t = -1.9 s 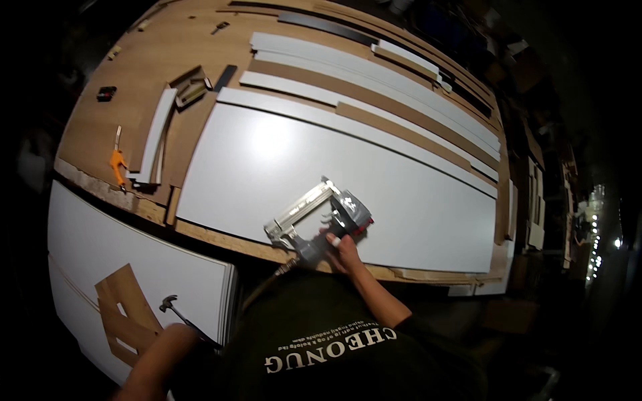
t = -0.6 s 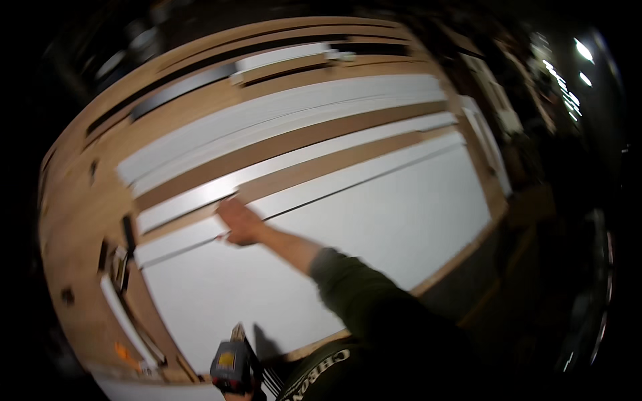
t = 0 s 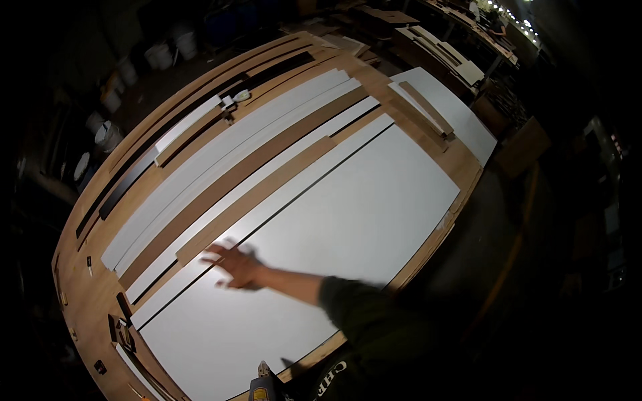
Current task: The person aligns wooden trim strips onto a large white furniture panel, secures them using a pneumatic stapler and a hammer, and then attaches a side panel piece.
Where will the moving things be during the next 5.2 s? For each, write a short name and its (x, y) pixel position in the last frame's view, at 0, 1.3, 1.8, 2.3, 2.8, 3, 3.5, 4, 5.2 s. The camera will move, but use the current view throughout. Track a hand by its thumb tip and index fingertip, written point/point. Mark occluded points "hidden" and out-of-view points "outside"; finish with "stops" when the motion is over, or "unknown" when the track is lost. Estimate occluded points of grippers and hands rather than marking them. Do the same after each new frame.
grey pneumatic stapler: (264, 386) (325, 312) (350, 261) (343, 265) stops
long white trim strip: (276, 204) (270, 212) (266, 219) (262, 224) (258, 230) (259, 233) (256, 233) (257, 227) (254, 224)
large white furniture panel: (311, 261) (311, 261) (311, 261) (311, 261) (311, 261) (311, 261) (311, 261) (311, 261) (302, 285)
left hand: (283, 374)/(274, 364) (344, 309)/(312, 305) (345, 268)/(325, 267) (257, 243)/(232, 233) (253, 259)/(225, 251) (250, 260)/(220, 253) (250, 264)/(215, 257) (287, 375)/(282, 379) (308, 362)/(314, 362)
right hand: (220, 286)/(205, 259) (359, 155)/(356, 137) (319, 195)/(311, 172) (289, 217)/(284, 194) (289, 228)/(283, 206) (286, 228)/(285, 208) (284, 223)/(282, 206) (284, 221)/(278, 199) (266, 228)/(246, 195)

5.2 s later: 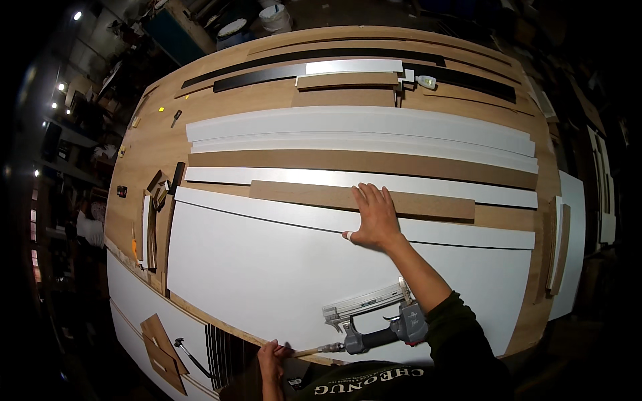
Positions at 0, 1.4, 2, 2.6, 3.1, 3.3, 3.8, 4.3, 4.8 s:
grey pneumatic stapler: (379, 319) (379, 319) (379, 319) (379, 304) (229, 347) (223, 325) (258, 241) (280, 218) (280, 217)
long white trim strip: (341, 221) (352, 218) (356, 218) stops
large white furniture panel: (331, 293) (336, 288) (342, 292) (348, 291) stops
left hand: (273, 342)/(276, 346) (264, 336)/(269, 339) (264, 336)/(269, 341) (401, 323)/(400, 302) (233, 363)/(231, 343) (223, 340)/(219, 326) (256, 256)/(255, 245) (279, 228)/(280, 218) (278, 227)/(280, 218)
right hand: (348, 231)/(358, 188) (336, 225)/(353, 184) (337, 226)/(349, 185) (408, 345)/(423, 330) (323, 349)/(324, 330) (321, 346)/(323, 329) (318, 349)/(321, 332) (317, 351)/(319, 337) (318, 351)/(318, 337)

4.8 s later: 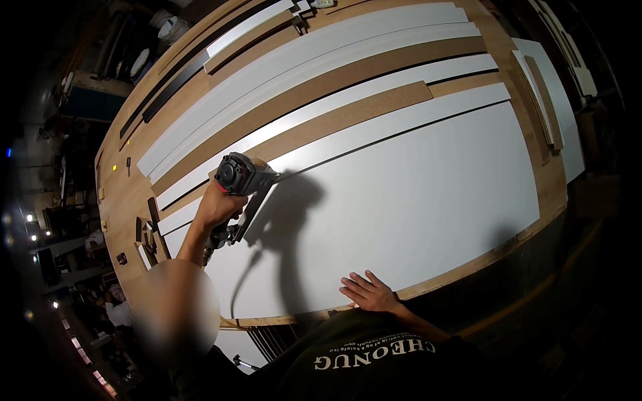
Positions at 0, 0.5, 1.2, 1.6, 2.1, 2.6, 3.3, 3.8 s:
grey pneumatic stapler: (239, 188) (238, 190) (302, 258) (341, 272) stops
long white trim strip: (323, 149) (323, 149) (323, 149) (309, 157) (295, 179) (283, 185) (272, 191) (271, 190)
large white furniture panel: (351, 227) (351, 227) (351, 227) (340, 229) (332, 244) (321, 252) (320, 255) (319, 249)
left hand: (244, 199)/(243, 191) (244, 201)/(243, 195) (318, 266)/(305, 244) (212, 189)/(201, 190) (247, 196)/(239, 195) (197, 214)/(197, 217) (187, 211)/(188, 218) (191, 210)/(190, 218)
right hand: (351, 302)/(344, 288) (351, 301)/(344, 287) (406, 139)/(424, 107) (419, 117)/(437, 90) (336, 173)/(340, 147) (383, 149)/(402, 129) (463, 106)/(466, 109) (466, 103)/(470, 108)

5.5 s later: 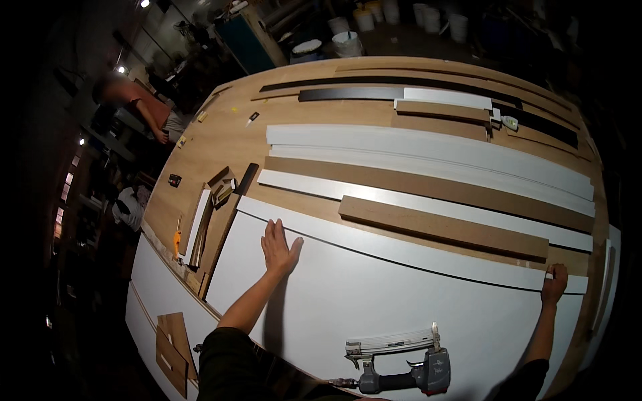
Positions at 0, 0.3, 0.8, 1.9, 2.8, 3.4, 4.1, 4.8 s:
claw hammer with black handle: (199, 351) (199, 351) (199, 351) (199, 351) (199, 351) (199, 351) (223, 368) (273, 185)
long white trim strip: (401, 252) (404, 250) (378, 244) (354, 229) (352, 227) (358, 226) (354, 214) (347, 230)
left hand: (300, 242)/(277, 221) (303, 243)/(282, 223) (302, 239)/(285, 224) (255, 293)/(244, 276) (256, 287)/(243, 268) (255, 282)/(243, 267) (231, 368)/(222, 365) (273, 191)/(281, 185)
right hand: (553, 266)/(553, 271) (555, 266)/(556, 265) (305, 229)/(313, 214) (313, 227)/(329, 210) (312, 222)/(326, 204) (309, 218)/(323, 205) (329, 212)/(341, 192) (297, 226)/(317, 214)

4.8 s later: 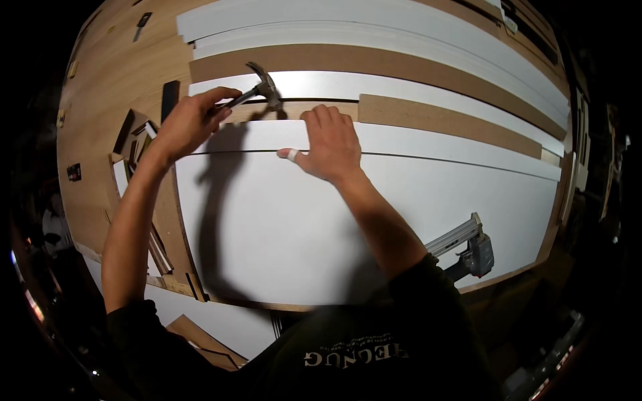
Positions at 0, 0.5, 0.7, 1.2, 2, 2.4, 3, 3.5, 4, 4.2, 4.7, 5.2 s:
claw hammer with black handle: (229, 103) (241, 98) (235, 105) (271, 252) (321, 246) (337, 261) (495, 162) (501, 149) (431, 170) (335, 219) (343, 241) (343, 241)
long white trim strip: (366, 138) (372, 138) (372, 138) (451, 144) (473, 144) (473, 148) (493, 170) (504, 172) (504, 172) (500, 172) (492, 169) (487, 167)
large white furniture panel: (351, 226) (351, 226) (351, 226) (351, 226) (351, 226) (443, 215) (450, 224) stops
left hand: (229, 111)/(236, 95) (233, 102)/(245, 89) (225, 111)/(238, 97) (279, 243)/(267, 233) (323, 242)/(313, 237) (335, 259)/(330, 255) (497, 167)/(495, 152) (505, 147)/(508, 137) (436, 171)/(436, 154) (346, 215)/(333, 199) (427, 267)/(429, 253) (419, 275)/(420, 262)
right hand: (283, 150)/(308, 122) (283, 149)/(307, 122) (282, 150)/(305, 122) (286, 146)/(308, 112) (523, 182)/(538, 173) (523, 172)/(537, 157) (512, 184)/(526, 169) (508, 186)/(520, 169) (512, 184)/(523, 168) (513, 185)/(524, 169) (513, 184)/(523, 166) (518, 184)/(527, 169)

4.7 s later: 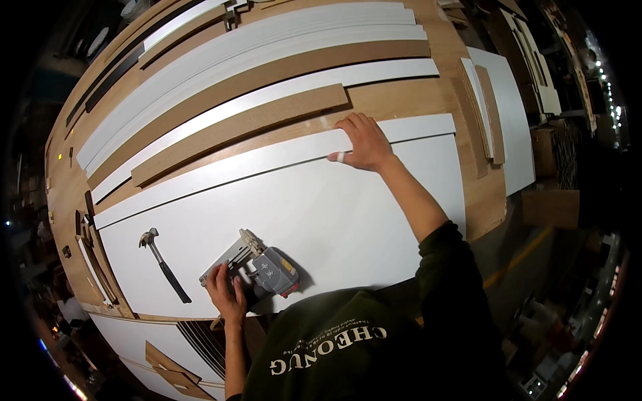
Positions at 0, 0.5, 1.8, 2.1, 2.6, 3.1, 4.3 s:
long white trim strip: (276, 157) (280, 157) (250, 155) (275, 145) (292, 138) (296, 139) (288, 136)
left hand: (234, 278)/(223, 265) (231, 286)/(222, 274) (197, 192)/(167, 201) (192, 191)/(166, 198) (190, 192)/(163, 199) (189, 192)/(163, 199) (272, 271)/(241, 252)
right hand: (331, 155)/(340, 126) (354, 150)/(362, 124) (366, 130)/(383, 98) (366, 130)/(377, 104) (360, 132)/(372, 106) (359, 134)/(367, 106) (357, 127)/(367, 101)

